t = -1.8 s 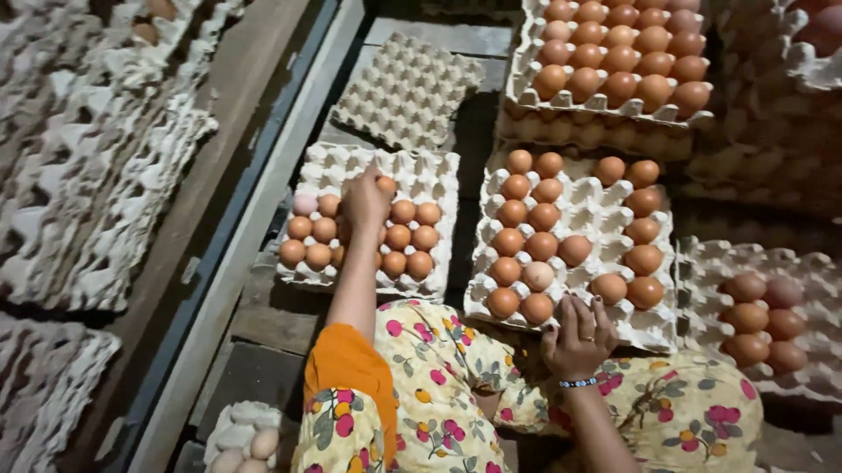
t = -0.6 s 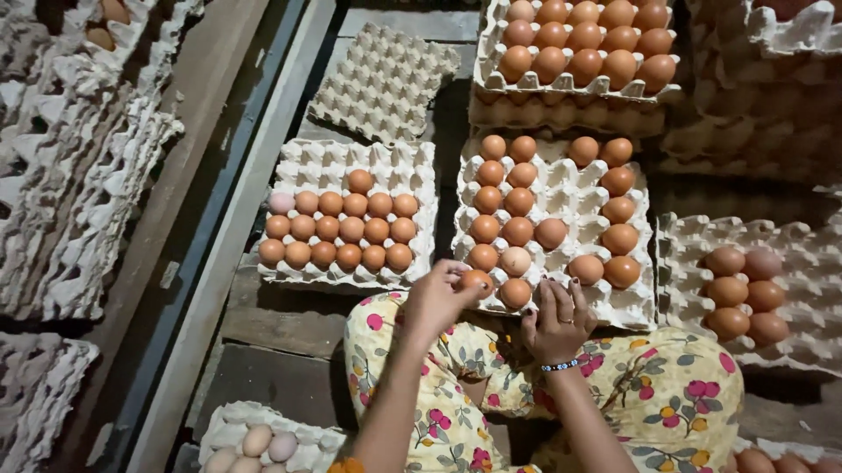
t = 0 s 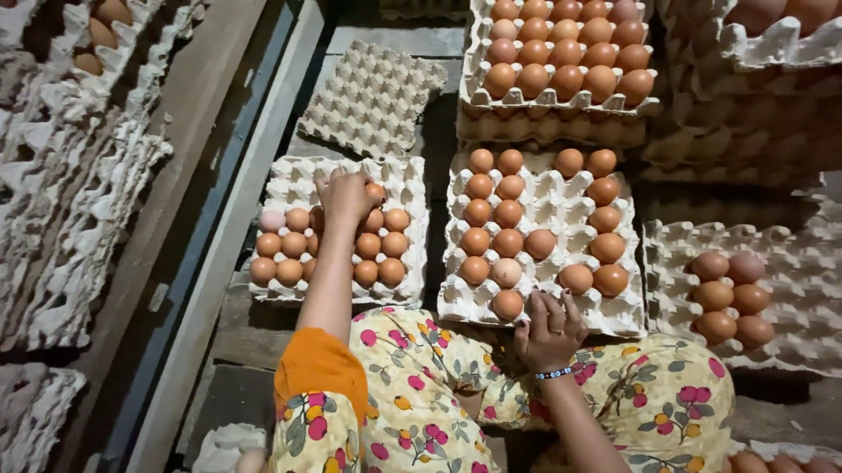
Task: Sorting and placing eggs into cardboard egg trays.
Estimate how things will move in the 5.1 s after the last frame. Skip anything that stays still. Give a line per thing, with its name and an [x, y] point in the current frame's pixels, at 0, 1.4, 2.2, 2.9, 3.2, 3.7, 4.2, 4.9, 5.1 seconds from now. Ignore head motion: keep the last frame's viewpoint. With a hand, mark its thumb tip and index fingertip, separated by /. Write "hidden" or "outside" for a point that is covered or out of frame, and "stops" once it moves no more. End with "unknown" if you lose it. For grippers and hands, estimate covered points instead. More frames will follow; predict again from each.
brown egg: [475, 271] [449, 260] [398, 196] [388, 203] stops
brown egg: [507, 305] [507, 305] [507, 305] [504, 305] [499, 304] [472, 290] [449, 317] [452, 333] [453, 336]
brown egg: [575, 279] [575, 279] [575, 279] [575, 279] [575, 279] [564, 278] [548, 305] [506, 344] [504, 347]
left hand: [376, 195]/[372, 183] [459, 278]/[442, 249] [398, 201]/[393, 187] [528, 317]/[493, 297] [514, 316]/[489, 299] [462, 284]/[467, 280] [431, 305]/[448, 300] [431, 321]/[458, 312] [436, 329]/[458, 315]
right hand: [520, 322]/[530, 293] [520, 321]/[529, 298] [518, 321]/[526, 296] [519, 322]/[526, 299] [518, 323]/[526, 300] [564, 305]/[560, 261] [555, 315]/[570, 294] [526, 333]/[502, 317] [528, 324]/[500, 326]

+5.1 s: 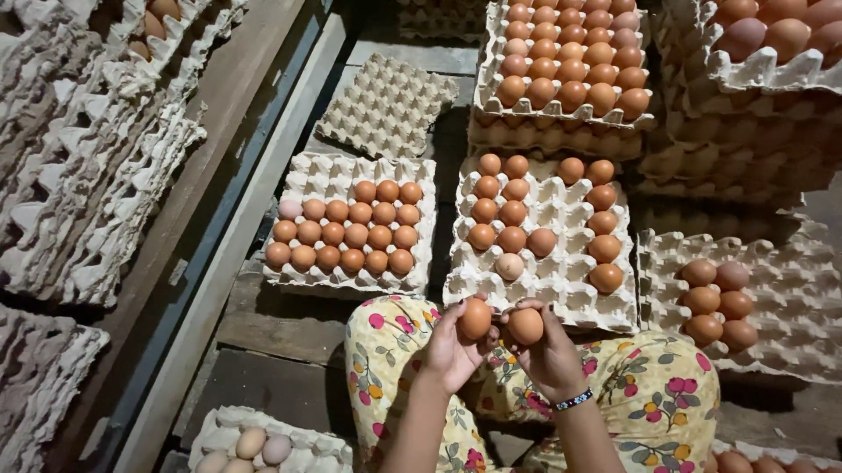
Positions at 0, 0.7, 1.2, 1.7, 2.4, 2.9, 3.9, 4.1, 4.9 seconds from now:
brown egg: [474, 318] [468, 326] [455, 328] [456, 334] [453, 340] [403, 337] [388, 328] [392, 325] [343, 184]
brown egg: [525, 325] [515, 331] [511, 329] [500, 357] [490, 361] [436, 342] [453, 315] [486, 344] [561, 375]
left hand: [462, 306]/[482, 295] [454, 305]/[470, 300] [459, 315]/[463, 311] [443, 308]/[449, 314] [445, 323]/[437, 309] [384, 321]/[397, 307] [377, 315]/[387, 308] [383, 313]/[394, 307] [353, 195]/[343, 173]
right hand: [548, 304]/[522, 305] [519, 337]/[511, 315] [508, 342]/[502, 310] [501, 339]/[487, 347] [471, 377]/[473, 332] [417, 358]/[408, 324] [443, 322]/[435, 308] [486, 334]/[471, 332] [564, 350]/[544, 360]

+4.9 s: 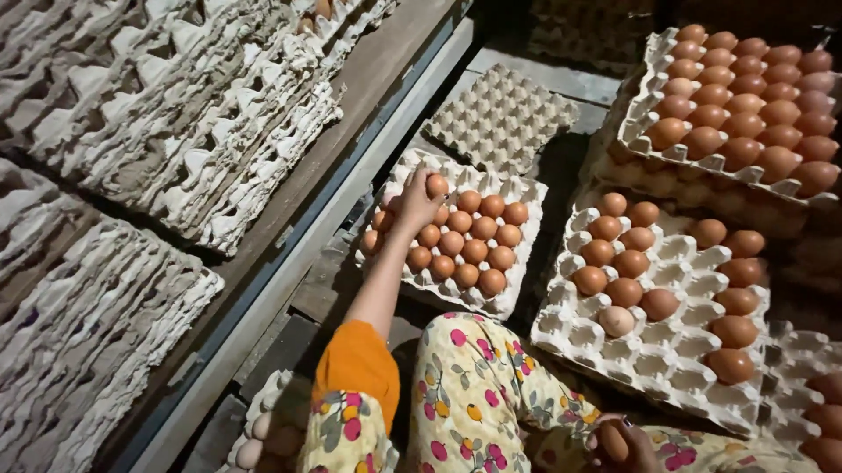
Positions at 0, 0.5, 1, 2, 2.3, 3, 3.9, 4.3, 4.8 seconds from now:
brown egg: [435, 185] [440, 194] [451, 195] [476, 196] [476, 196] hidden hidden hidden hidden
brown egg: [613, 441] [602, 428] [645, 437] outside outside outside outside stops
brown egg: [737, 301] [737, 301] [737, 301] [744, 306] [804, 467] outside outside outside outside
left hand: [440, 196]/[436, 172] [437, 193]/[441, 188] [473, 199]/[477, 178] [722, 292]/[741, 286] [806, 453]/[809, 453] outside outside outside outside
right hand: [624, 416]/[597, 419] [609, 414]/[593, 411] [631, 426]/[626, 416] outside outside outside outside outside outside

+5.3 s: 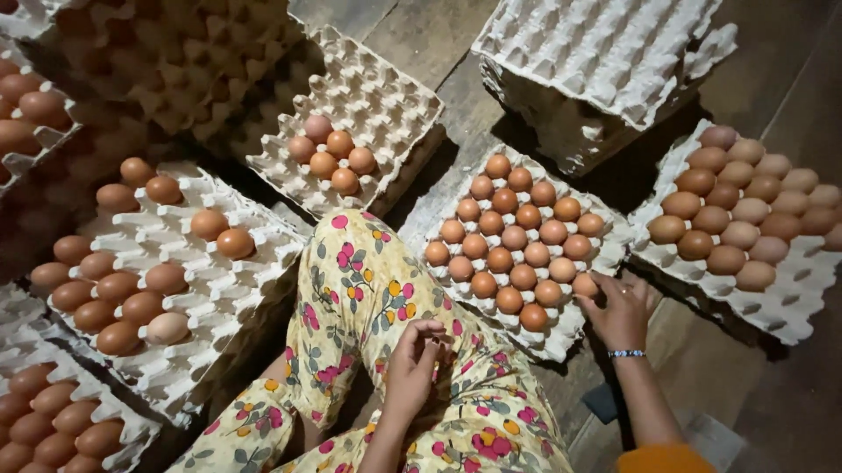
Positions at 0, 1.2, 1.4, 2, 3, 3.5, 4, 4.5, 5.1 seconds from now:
brown egg: [236, 243] [236, 243] [236, 243] [236, 243] [236, 243] [236, 243] [253, 245] [222, 419] [221, 441]
left hand: [434, 348]/[441, 327] [434, 345]/[440, 325] [431, 347]/[438, 326] [432, 346]/[438, 325] [305, 355]/[303, 337] [232, 433]/[221, 419] [243, 410]/[234, 399] [200, 432]/[220, 392] [204, 452]/[211, 420]
right hand: [580, 301]/[593, 277] [583, 293]/[592, 277] [610, 280]/[615, 270] [568, 281]/[566, 262] [561, 223]/[567, 212] [254, 273]/[241, 241] [263, 255]/[258, 225] [240, 412]/[205, 403] [175, 352]/[171, 324]

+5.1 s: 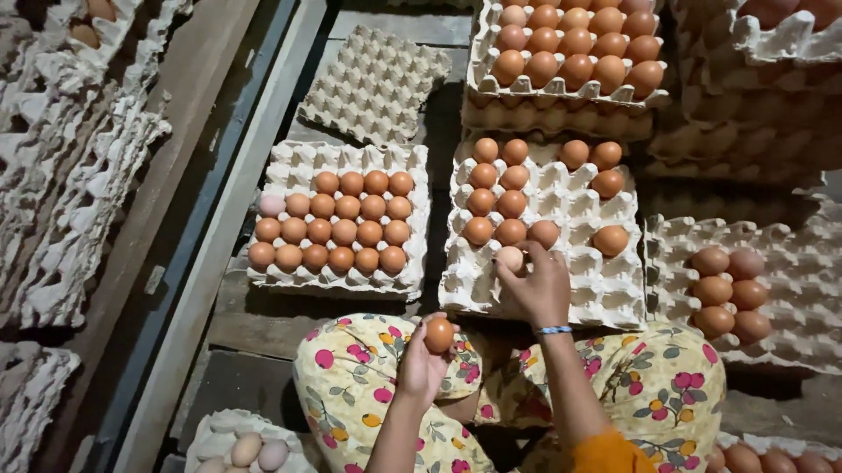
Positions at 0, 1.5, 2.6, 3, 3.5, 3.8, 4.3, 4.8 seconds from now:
pale cream egg: [509, 259] hidden hidden hidden [794, 322] [787, 323] [812, 335] hidden
brown egg: [510, 231] [507, 226] [782, 298] [772, 292] stops
left hand: [423, 326]/[443, 314] [436, 327]/[442, 314] [428, 326]/[433, 312] [438, 323]/[443, 313] [441, 324]/[446, 315] [444, 323]/[449, 313] [442, 323]/[450, 315] [442, 315]/[454, 312]
right hand: [501, 266]/[518, 249] [509, 233]/[508, 216] [775, 314]/[802, 296] [765, 308]/[787, 286] [776, 334]/[815, 321] [776, 341]/[809, 320] outside/[825, 318] [518, 250]/[513, 217]

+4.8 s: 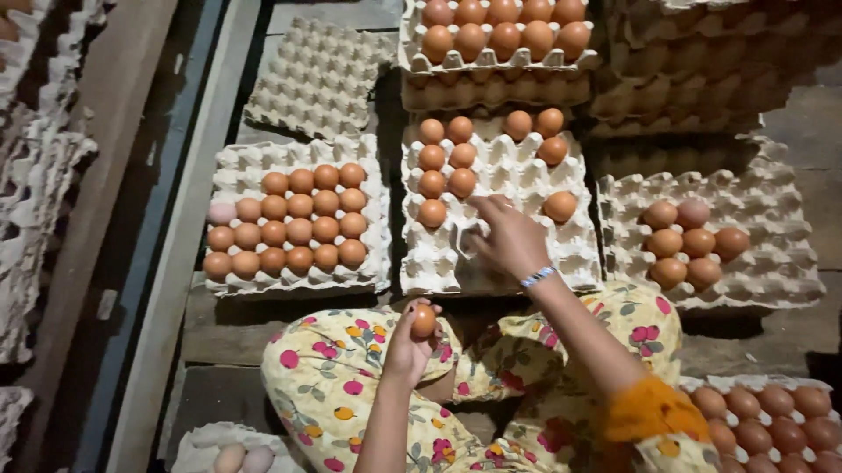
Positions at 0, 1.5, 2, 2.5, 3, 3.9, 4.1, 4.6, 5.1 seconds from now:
brown egg: [432, 213] [746, 275] stops
brown egg: [462, 183] [462, 183] [462, 183] [462, 183] [465, 184] [744, 202] [722, 218] [721, 217] hidden
right hand: [477, 233]/[469, 201] [737, 291]/[758, 275] [739, 290]/[760, 270] [738, 283]/[761, 269] [477, 205]/[467, 164] [728, 217]/[762, 194] [723, 232]/[736, 218] [727, 212]/[757, 207] [672, 218]/[661, 210]

